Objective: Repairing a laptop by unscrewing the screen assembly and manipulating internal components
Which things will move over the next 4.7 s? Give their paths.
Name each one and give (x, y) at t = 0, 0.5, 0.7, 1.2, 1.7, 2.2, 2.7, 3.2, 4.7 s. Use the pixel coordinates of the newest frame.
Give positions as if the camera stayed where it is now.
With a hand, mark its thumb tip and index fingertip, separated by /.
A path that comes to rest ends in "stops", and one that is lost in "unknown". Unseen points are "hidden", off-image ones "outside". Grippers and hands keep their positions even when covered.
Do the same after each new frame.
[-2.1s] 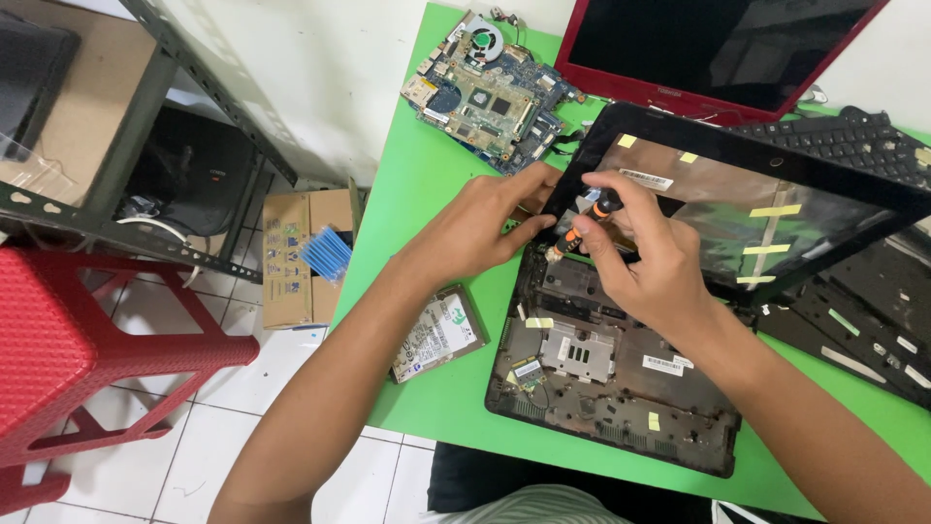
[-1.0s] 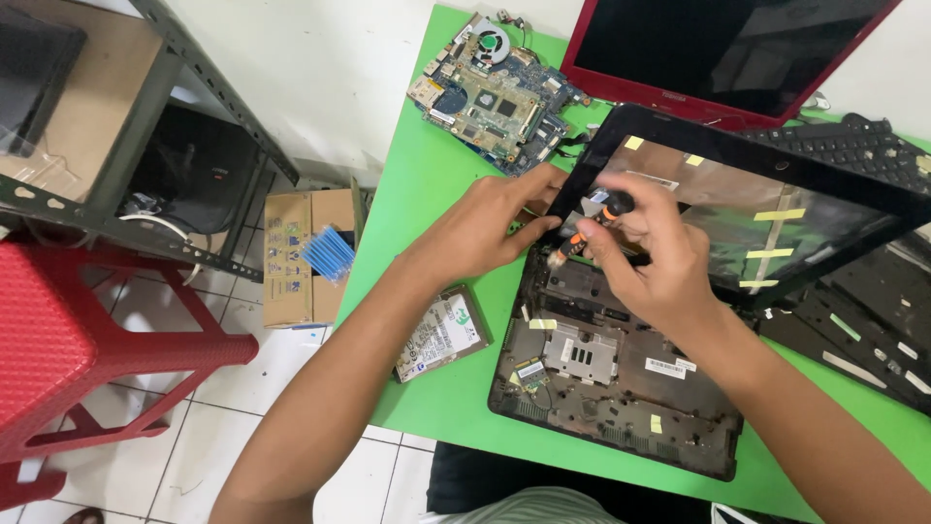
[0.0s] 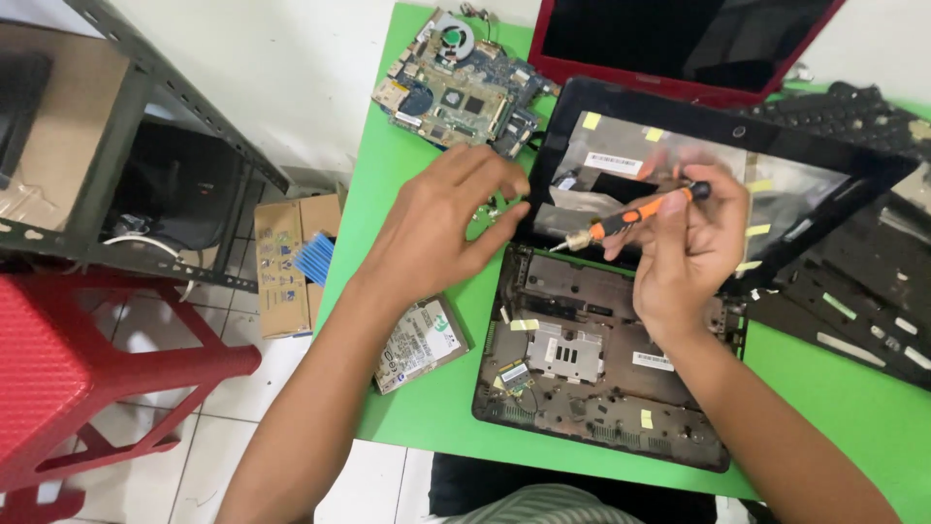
left hand: (524, 211)/(521, 197) (556, 250)/(559, 239) (558, 249)/(560, 240) (555, 241)/(553, 238) (550, 231)/(553, 208) (465, 204)/(466, 199) (478, 199)/(479, 193) (535, 202)/(540, 193) (544, 208)/(551, 199)
right hand: (672, 203)/(684, 176) (685, 195)/(695, 184) (688, 197)/(696, 182) (686, 196)/(695, 183) (691, 202)/(701, 188) (683, 198)/(697, 191) (678, 199)/(693, 191) (691, 203)/(710, 200) (691, 201)/(709, 203)

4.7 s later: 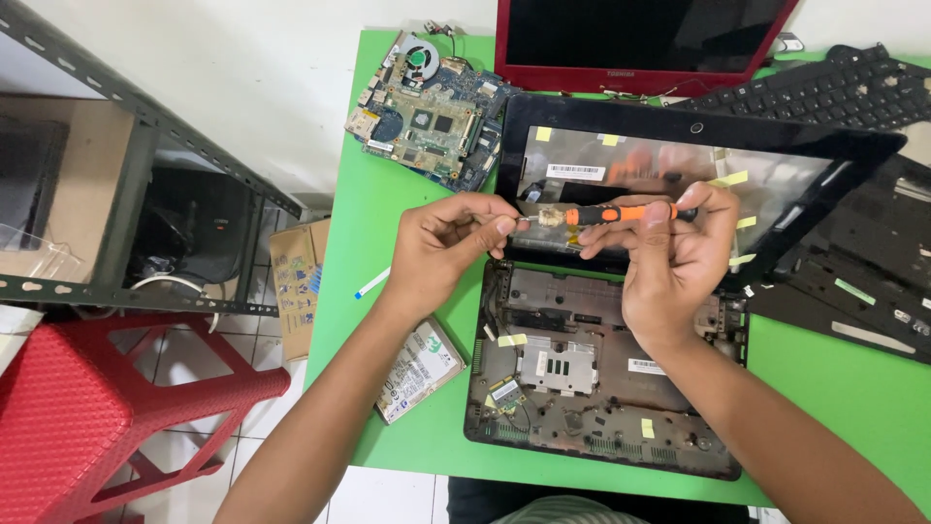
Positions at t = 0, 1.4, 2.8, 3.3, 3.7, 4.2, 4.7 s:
orange and black screwdriver: (610, 214) (607, 215) (602, 213) (599, 215) (601, 217) (600, 217) (588, 233)
left hand: (508, 227)/(517, 216) (506, 221)/(517, 214) (498, 216)/(502, 187) (506, 230)/(507, 226) (513, 232)/(514, 228) (501, 224)/(499, 200) (468, 229)/(467, 218)
right hand: (658, 206)/(677, 206) (653, 207)/(673, 207) (659, 201)/(673, 197) (659, 200)/(672, 195) (653, 201)/(671, 194) (655, 205)/(671, 200) (629, 219)/(647, 198)

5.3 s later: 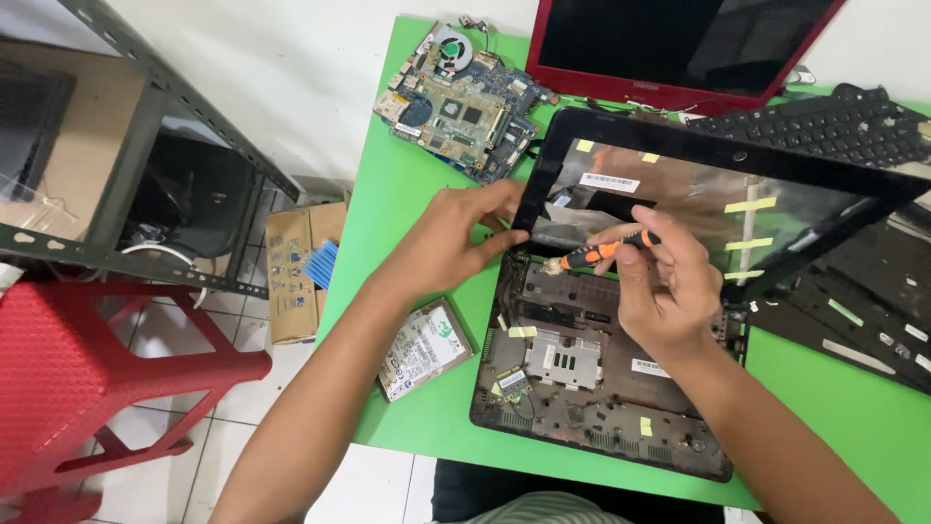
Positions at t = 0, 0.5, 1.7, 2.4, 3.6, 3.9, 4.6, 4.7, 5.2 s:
orange and black screwdriver: (594, 255) (564, 256) (551, 257) (606, 227) (607, 225) (606, 223) (578, 260) (580, 257) (558, 255)
left hand: (521, 235)/(532, 204) (521, 234)/(529, 205) (521, 236)/(526, 209) (506, 229)/(500, 213) (522, 255)/(521, 248) (527, 254)/(524, 252) (523, 227)/(535, 176) (526, 229)/(540, 187) (523, 230)/(523, 207)
right hand: (628, 249)/(641, 207) (578, 248)/(580, 212) (562, 252)/(557, 223) (653, 210)/(667, 174) (651, 212)/(671, 184) (647, 209)/(665, 183) (598, 253)/(618, 212) (602, 251)/(622, 209) (575, 244)/(584, 206)

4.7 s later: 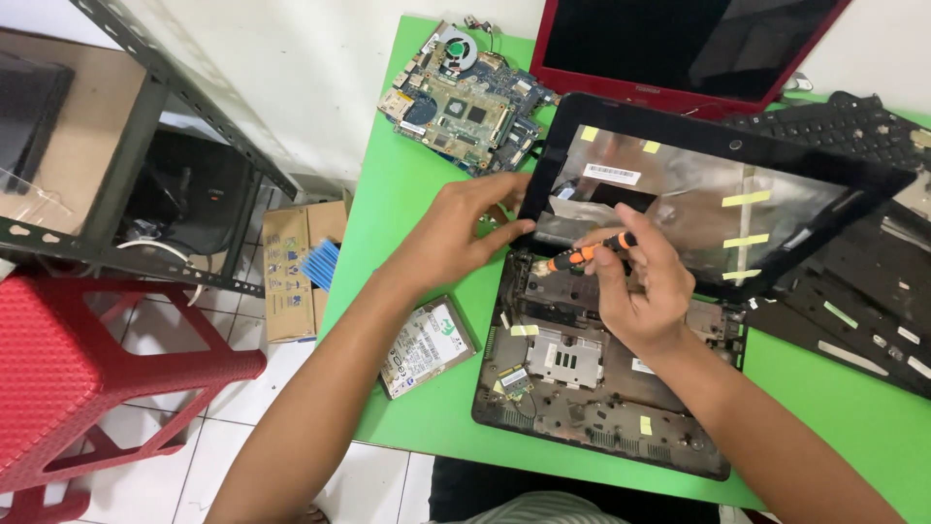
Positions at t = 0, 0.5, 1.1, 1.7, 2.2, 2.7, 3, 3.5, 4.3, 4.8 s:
orange and black screwdriver: (583, 255) (562, 252) (556, 251) (539, 249) (547, 249) (533, 257) (528, 248) (538, 238) (569, 239) (594, 241)
left hand: (529, 227)/(544, 185) (527, 228)/(527, 205) (526, 228)/(530, 200) (524, 229)/(529, 203) (523, 228)/(526, 206) (525, 228)/(527, 203) (521, 231)/(524, 209) (525, 228)/(537, 199) (527, 226)/(541, 187) (513, 223)/(520, 191)
right hand: (605, 250)/(625, 207) (579, 241)/(589, 204) (570, 240)/(573, 206) (542, 237)/(530, 205) (554, 241)/(551, 216) (540, 253)/(518, 234) (520, 258)/(504, 226) (523, 236)/(506, 196) (581, 222)/(581, 185) (628, 220)/(630, 189)

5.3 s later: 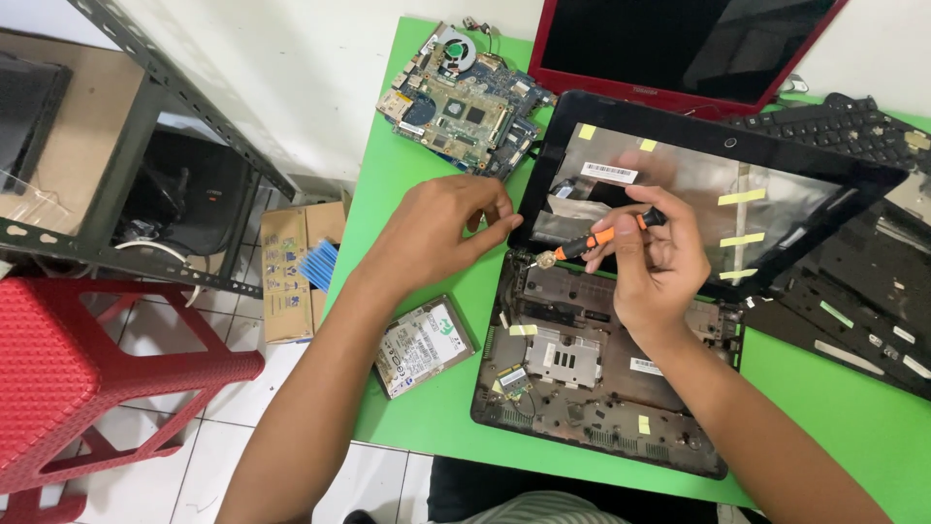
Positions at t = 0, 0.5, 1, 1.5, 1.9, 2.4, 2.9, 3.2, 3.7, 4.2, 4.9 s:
orange and black screwdriver: (596, 239) (607, 229) (609, 229) (606, 230) (605, 232) (606, 231) (609, 226) (608, 226) (603, 244) (589, 246) (553, 239)
left hand: (512, 224)/(505, 217) (517, 256)/(529, 250) (521, 253)/(523, 251) (519, 252)/(515, 251) (522, 251)/(515, 252) (525, 244)/(523, 247) (529, 245)/(522, 247) (527, 244)/(532, 239) (526, 229)/(537, 160) (524, 230)/(528, 201) (522, 229)/(522, 204)
right hand: (629, 221)/(634, 192) (665, 209)/(664, 190) (663, 212)/(665, 193) (659, 214)/(663, 193) (652, 217)/(657, 202) (647, 216)/(654, 202) (649, 210)/(661, 197) (655, 211)/(661, 196) (635, 229)/(644, 203) (607, 228)/(615, 190) (561, 223)/(557, 182)

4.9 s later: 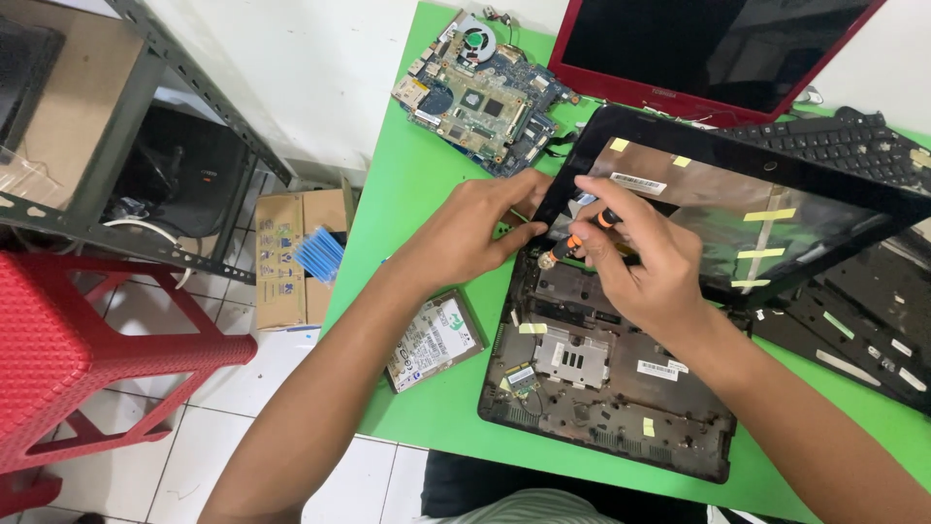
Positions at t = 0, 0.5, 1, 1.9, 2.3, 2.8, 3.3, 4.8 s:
orange and black screwdriver: (577, 239) (574, 238) (553, 239) (561, 236) (563, 238) (562, 237) (567, 243) (565, 235)
right hand: (586, 222)/(586, 181) (580, 223)/(584, 182) (560, 234)/(531, 190) (562, 231)/(547, 183) (566, 235)/(546, 191) (577, 225)/(561, 176) (568, 238)/(566, 214) (574, 224)/(553, 187)

